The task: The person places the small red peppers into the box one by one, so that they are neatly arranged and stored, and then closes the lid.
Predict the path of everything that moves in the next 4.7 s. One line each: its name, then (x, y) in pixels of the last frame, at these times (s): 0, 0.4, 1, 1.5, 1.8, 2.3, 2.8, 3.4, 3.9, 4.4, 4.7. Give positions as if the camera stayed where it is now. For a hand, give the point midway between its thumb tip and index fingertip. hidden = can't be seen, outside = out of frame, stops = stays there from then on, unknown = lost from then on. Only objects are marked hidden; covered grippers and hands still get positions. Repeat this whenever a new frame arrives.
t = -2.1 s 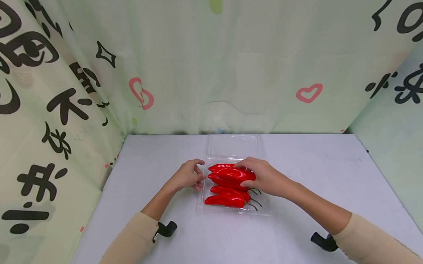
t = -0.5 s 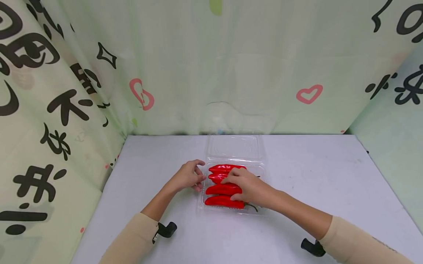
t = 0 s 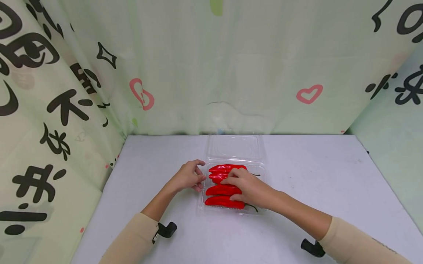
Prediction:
right hand: (231, 191) (234, 189) (236, 191) (236, 191) (236, 190) (236, 189) (238, 188) (245, 180) (253, 165) (260, 150) (263, 142)

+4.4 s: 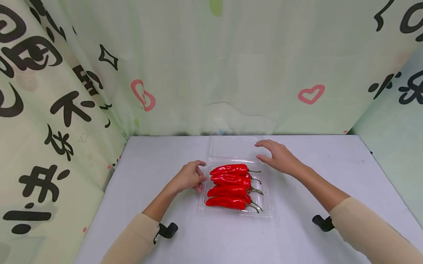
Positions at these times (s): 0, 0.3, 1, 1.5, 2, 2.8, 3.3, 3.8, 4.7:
clear plastic box with hinged lid: (236, 180) (236, 180) (236, 180) (236, 179) (236, 179) (236, 179) (237, 176) (239, 170) (242, 163)
right hand: (262, 151) (264, 143) (268, 141) (266, 143) (266, 141) (267, 137) (269, 133) (272, 127) (278, 123)

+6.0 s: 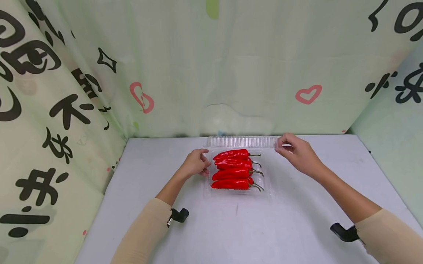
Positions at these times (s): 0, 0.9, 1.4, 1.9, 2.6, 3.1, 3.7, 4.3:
left hand: (216, 157) (212, 158) (208, 157) (211, 166) (212, 176) (212, 188) stops
right hand: (280, 150) (282, 162) (282, 167) (281, 175) (281, 177) (279, 190) (279, 193) (277, 194)

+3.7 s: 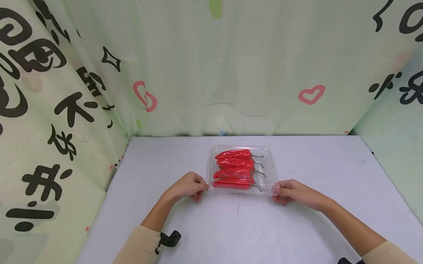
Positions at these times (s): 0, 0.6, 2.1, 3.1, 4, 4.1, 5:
left hand: (212, 189) (213, 189) (213, 189) (213, 189) (213, 187) (212, 186) (198, 157)
right hand: (280, 193) (279, 194) (278, 193) (278, 193) (278, 191) (279, 189) (301, 153)

